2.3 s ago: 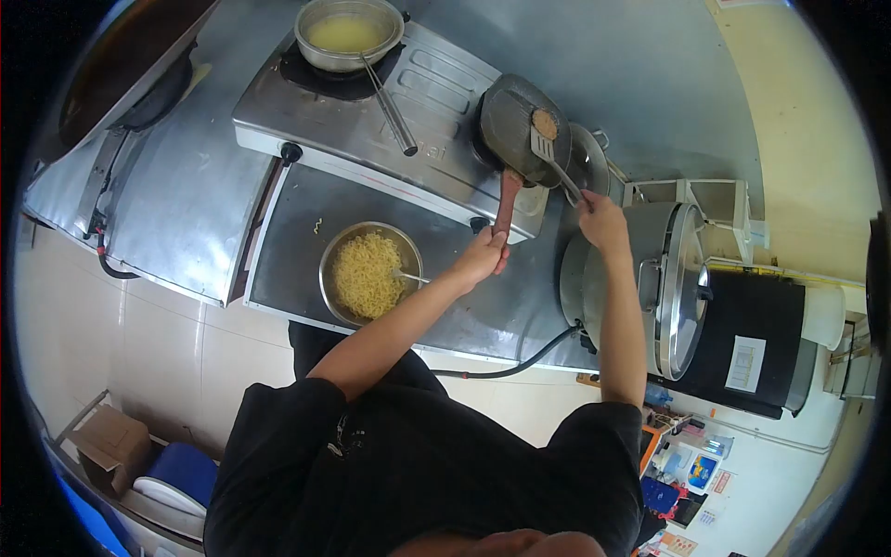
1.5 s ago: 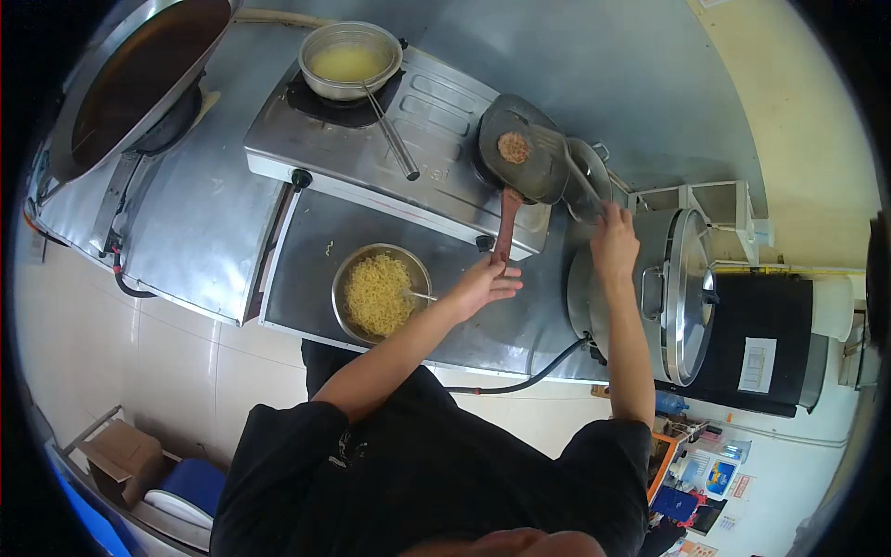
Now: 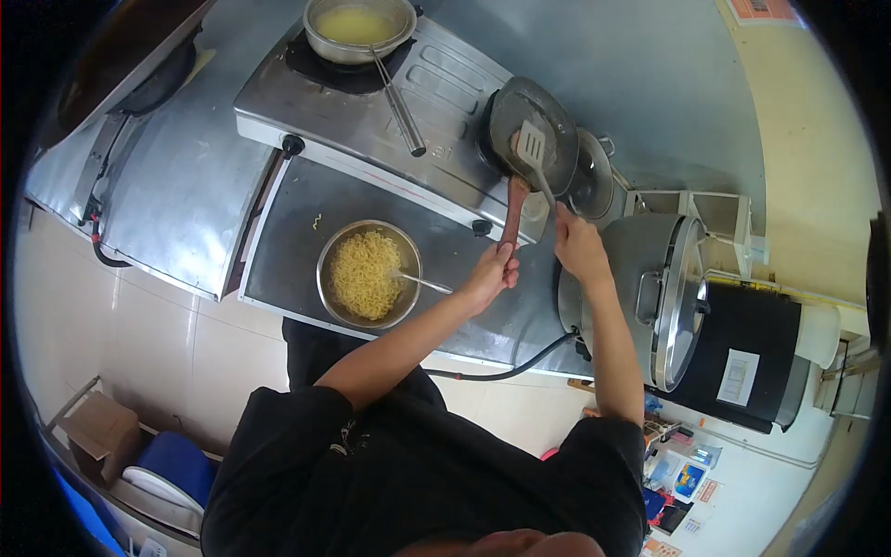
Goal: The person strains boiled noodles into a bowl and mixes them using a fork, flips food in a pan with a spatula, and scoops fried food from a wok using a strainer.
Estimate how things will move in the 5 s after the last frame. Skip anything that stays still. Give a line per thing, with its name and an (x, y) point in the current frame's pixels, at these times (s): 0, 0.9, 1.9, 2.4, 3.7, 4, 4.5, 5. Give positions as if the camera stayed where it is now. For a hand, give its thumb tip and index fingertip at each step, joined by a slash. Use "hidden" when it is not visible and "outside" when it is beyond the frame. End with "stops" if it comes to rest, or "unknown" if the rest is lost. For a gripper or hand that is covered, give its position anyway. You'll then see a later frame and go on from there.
left hand: (509, 243)/(519, 249) (512, 243)/(523, 248) (316, 280)/(314, 266) (241, 326)/(249, 317) (82, 416)/(86, 418) unknown
right hand: (561, 219)/(561, 214) (557, 216)/(556, 213) (424, 317)/(417, 312) (400, 345)/(392, 357) unknown

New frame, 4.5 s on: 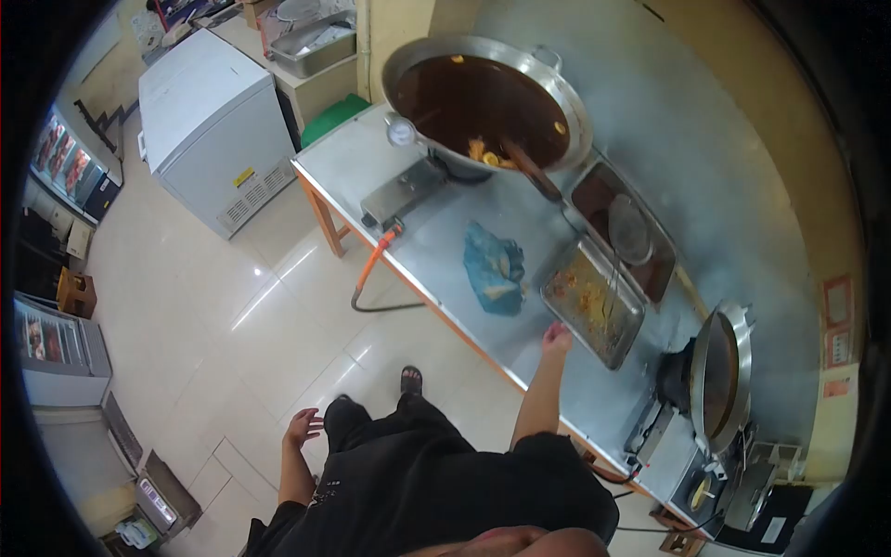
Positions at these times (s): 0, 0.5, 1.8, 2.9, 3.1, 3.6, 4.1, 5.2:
blue cloth: (493, 269) (452, 282) (333, 163) stops
wire strainer with wooden handle: (512, 153) (512, 153) (512, 153) (515, 131) (526, 132) (536, 130) (546, 115) (515, 113)
golden fried food pieces: (486, 153) (486, 153) (486, 153) (486, 153) (486, 153) (486, 153) (486, 153) (470, 118)
left hand: (313, 410)/(317, 410) (244, 324)/(248, 325) (253, 286)/(257, 288) (241, 318)/(247, 319) stops
right hand: (571, 324)/(562, 321) (433, 292)/(442, 297) (536, 193)/(558, 178) (675, 96)/(657, 93) (679, 82)/(659, 83) (680, 103)/(660, 100) (696, 83)/(667, 90) (694, 60)/(666, 61)

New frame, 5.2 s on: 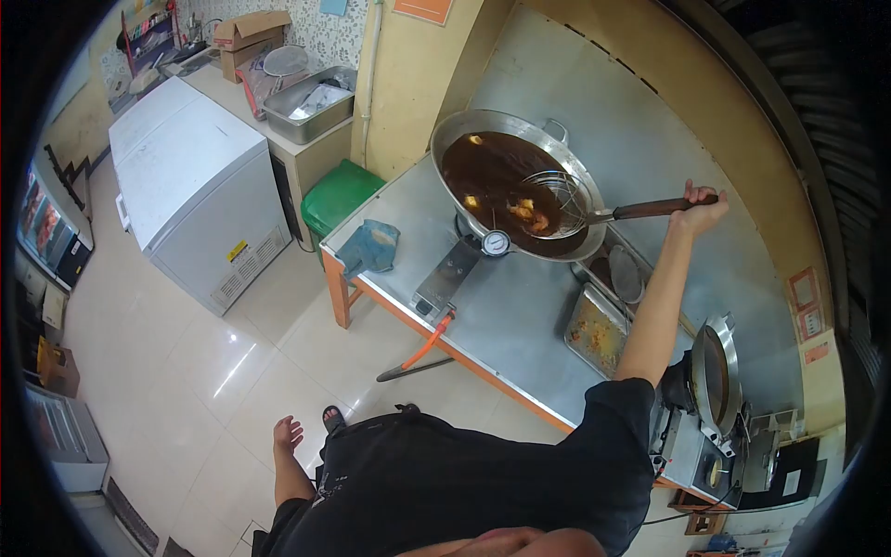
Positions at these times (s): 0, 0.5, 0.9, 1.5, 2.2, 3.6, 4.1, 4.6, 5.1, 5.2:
wire strainer with wooden handle: (564, 207) (546, 178) (514, 172) (501, 155) (528, 192) (534, 181) (535, 183) (531, 184) (544, 187) (545, 190)
golden fried food pieces: (526, 213) (522, 186) (498, 183) (492, 153) (507, 171) (524, 171) (512, 173) (519, 174) (527, 183) (528, 186)
left hand: (288, 418)/(291, 416) (287, 426)/(290, 424) (292, 435)/(295, 432) (286, 433)/(288, 431) (284, 415)/(287, 413) (284, 405)/(286, 404) (286, 401)/(288, 400) (287, 407)/(289, 407) (350, 334)/(352, 334) (385, 308)/(384, 303)
right hand: (725, 196)/(708, 199) (690, 153)/(676, 155) (662, 119)/(647, 126) (664, 162)/(649, 161) (665, 146)/(648, 149) (695, 185)/(684, 187) (685, 203)/(677, 202) (684, 204)/(676, 205) (699, 214)/(691, 215) (705, 217)/(697, 219)

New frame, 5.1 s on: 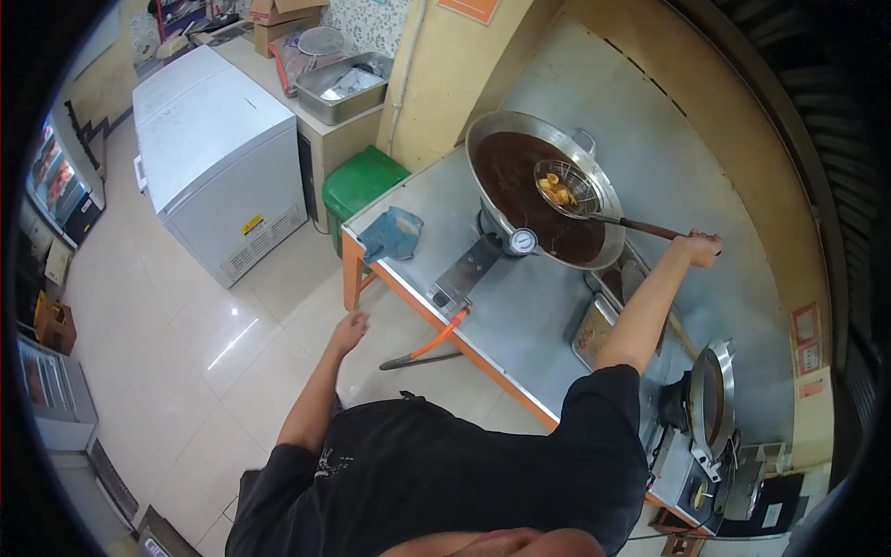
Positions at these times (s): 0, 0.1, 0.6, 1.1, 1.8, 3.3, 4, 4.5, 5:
wire strainer with wooden handle: (574, 195) (575, 197) (585, 199) (596, 213) (589, 207) (577, 208) (564, 205) (571, 201) (576, 207)
left hand: (364, 318)/(367, 318) (403, 296)/(402, 291) (440, 280)/(438, 280) (443, 281)/(436, 281) (449, 305)/(444, 283) (274, 342)/(289, 338) (252, 348)/(261, 345) (254, 350)/(260, 347) (265, 356)/(266, 353)
right hand: (717, 238)/(709, 238) (721, 242)/(714, 243) (727, 239)/(721, 245) (733, 249)/(726, 257) (727, 241)/(723, 248) (712, 268)/(703, 269) (715, 258)/(705, 259) (711, 266)/(703, 264) (703, 327)/(692, 330)

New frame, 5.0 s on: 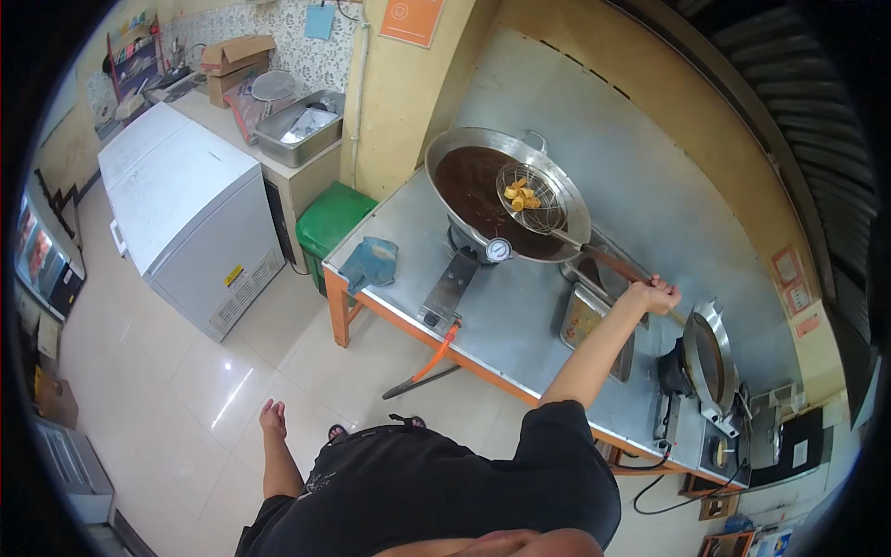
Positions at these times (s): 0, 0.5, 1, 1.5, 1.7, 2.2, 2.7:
wire strainer with wooden handle: (536, 206) (556, 220) (550, 221) (570, 266) hidden hidden hidden
golden fried food pieces: (521, 195) (536, 210) (520, 211) (518, 217) (518, 217) hidden hidden
left hand: (270, 400)/(270, 397) (271, 379)/(282, 386) (293, 386)/(299, 389) (333, 415)/(336, 417) (404, 434)/(402, 443) (634, 553)/outside outside
right hand: (678, 290)/(668, 295) (661, 342)/(649, 345) (652, 312)/(640, 318) (688, 428)/(679, 415) (637, 508)/(630, 499) outside outside

